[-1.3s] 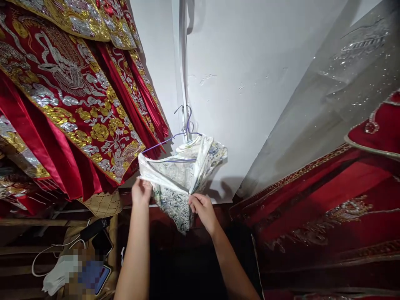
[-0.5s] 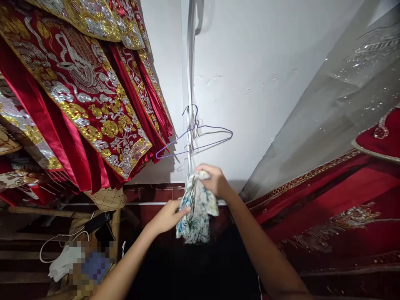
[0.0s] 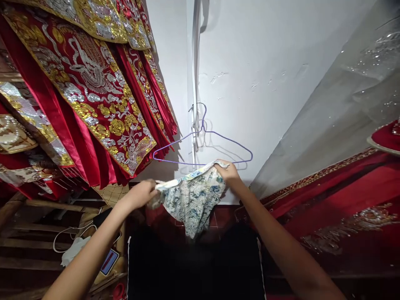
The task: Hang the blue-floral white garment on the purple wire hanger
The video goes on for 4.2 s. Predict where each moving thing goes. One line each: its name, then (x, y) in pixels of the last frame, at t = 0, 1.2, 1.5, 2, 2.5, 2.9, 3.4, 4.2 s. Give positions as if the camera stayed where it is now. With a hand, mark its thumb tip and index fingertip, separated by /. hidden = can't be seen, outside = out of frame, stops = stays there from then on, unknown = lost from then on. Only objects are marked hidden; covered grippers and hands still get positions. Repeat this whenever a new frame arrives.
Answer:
blue-floral white garment: (193, 197) (203, 187) (207, 174) (179, 205) (187, 184) (196, 183) (183, 170) (185, 176)
purple wire hanger: (202, 145) (200, 138) (210, 122) (183, 183) (175, 131) (189, 138) stops
left hand: (158, 191)/(156, 195) (168, 144)/(169, 146) (172, 131)/(173, 126) (179, 183)/(178, 193) (163, 151)/(156, 145) (179, 168)/(179, 172) (185, 192)/(185, 199) (175, 196)/(180, 195)
right hand: (214, 164)/(218, 170) (249, 148)/(241, 147) (260, 146)/(252, 149) (214, 183)/(212, 168) (231, 134)/(225, 141) (244, 142)/(237, 147) (195, 206)/(192, 207) (197, 202)/(196, 211)

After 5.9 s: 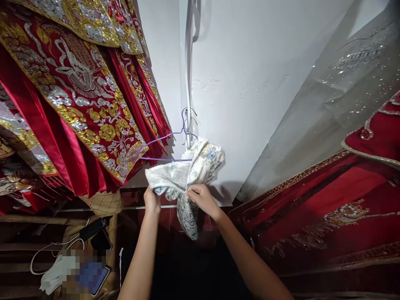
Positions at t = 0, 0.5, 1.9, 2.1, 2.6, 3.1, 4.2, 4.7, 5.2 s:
blue-floral white garment: (186, 179) (188, 210) (183, 186) (184, 187) (199, 184) (196, 186) (165, 206) (191, 185) (177, 181)
purple wire hanger: (180, 143) (180, 143) (195, 146) (195, 146) (187, 138) (184, 138) (183, 153) (189, 143) (189, 143)
left hand: (153, 179)/(155, 180) (187, 181)/(191, 178) (159, 159)/(161, 154) (161, 153)/(166, 147) (157, 146)/(157, 145) (159, 148)/(160, 143) unknown
right hand: (188, 191)/(190, 199) (186, 203)/(184, 198) (205, 171)/(199, 171) (213, 172)/(209, 152) (232, 148)/(232, 149) unknown

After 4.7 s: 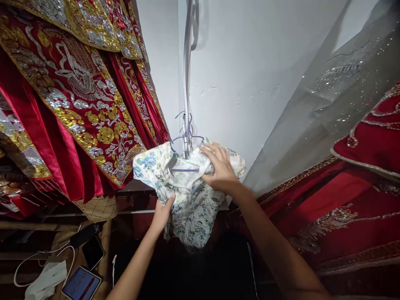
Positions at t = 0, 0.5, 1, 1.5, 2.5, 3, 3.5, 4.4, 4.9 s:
blue-floral white garment: (189, 188) (174, 184) (183, 176) (190, 181) (193, 186) (193, 220) (178, 211) (175, 194) (196, 191)
left hand: (174, 195)/(171, 188) (173, 205)/(173, 198) (186, 213)/(184, 203) (191, 206)/(192, 208) (175, 182)/(174, 188) (191, 186)/(196, 183) (159, 201)/(153, 208) (162, 152)/(169, 143) (162, 145)/(163, 144)
right hand: (200, 173)/(199, 146) (183, 201)/(182, 206) (186, 210)/(187, 219) (192, 147)/(189, 152) (191, 201)/(194, 212) (186, 204)/(184, 198) (196, 169)/(189, 165) (199, 181)/(191, 175) (233, 157)/(228, 159)

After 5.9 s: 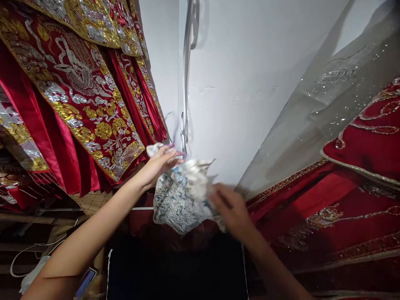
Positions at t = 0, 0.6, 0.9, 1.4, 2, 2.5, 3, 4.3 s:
blue-floral white garment: (184, 196) (170, 206) (180, 189) (185, 182) (187, 178) (178, 175) (175, 184) (180, 178)
purple wire hanger: (175, 153) (159, 164) (170, 141) (177, 150) (177, 145) stops
left hand: (175, 150)/(180, 147) (155, 147)/(155, 144) (156, 161)/(141, 154) (175, 173)/(175, 176) (175, 164)/(175, 162) (169, 193)/(172, 193) (167, 202)/(164, 193) (159, 147)/(161, 147)
right hand: (211, 197)/(208, 201) (207, 165)/(205, 176) (218, 139)/(215, 146) (228, 166)/(222, 169) (203, 196)/(204, 194) (181, 196)/(183, 197) (180, 201)/(182, 208) (185, 171)/(183, 178)

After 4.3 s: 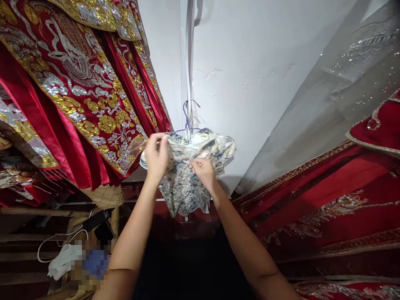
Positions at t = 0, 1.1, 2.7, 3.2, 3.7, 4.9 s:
blue-floral white garment: (188, 170) (196, 203) (194, 183) (200, 173) (170, 205) (192, 178)
purple wire hanger: (188, 132) (188, 132) (184, 132) (178, 125) (171, 159) (192, 140)
left hand: (165, 139)/(167, 139) (187, 202)/(187, 205) (157, 142)/(159, 143) (159, 132)/(159, 132) (172, 170)/(170, 172) (175, 190)/(177, 190)
right hand: (192, 163)/(191, 170) (204, 163)/(199, 158) unknown

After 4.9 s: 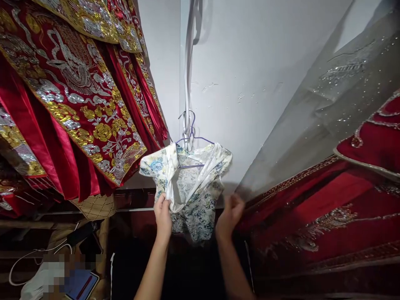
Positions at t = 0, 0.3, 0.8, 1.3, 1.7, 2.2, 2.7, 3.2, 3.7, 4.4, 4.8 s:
blue-floral white garment: (189, 187) (179, 179) (182, 179) (194, 182) (199, 187) (187, 177) (189, 219) (185, 204) (186, 196) (198, 188) (194, 192)
left hand: (171, 199)/(173, 199) (174, 203)/(175, 196) (185, 217)/(186, 216) (195, 204)/(196, 200) (199, 154)/(200, 155) (148, 175)/(149, 180) (193, 190)/(196, 184) (174, 214)/(171, 216) (152, 186)/(154, 190) (160, 149)/(161, 148) (158, 149)/(159, 145)
right hand: (228, 193)/(228, 191) (178, 205)/(178, 214) (184, 208)/(185, 222) (196, 146)/(196, 158) (198, 154)/(196, 166) (190, 192)/(190, 205) (196, 193)/(187, 190) (192, 163)/(188, 156) (217, 174)/(214, 174) (236, 162)/(231, 157) (234, 157)/(226, 156)

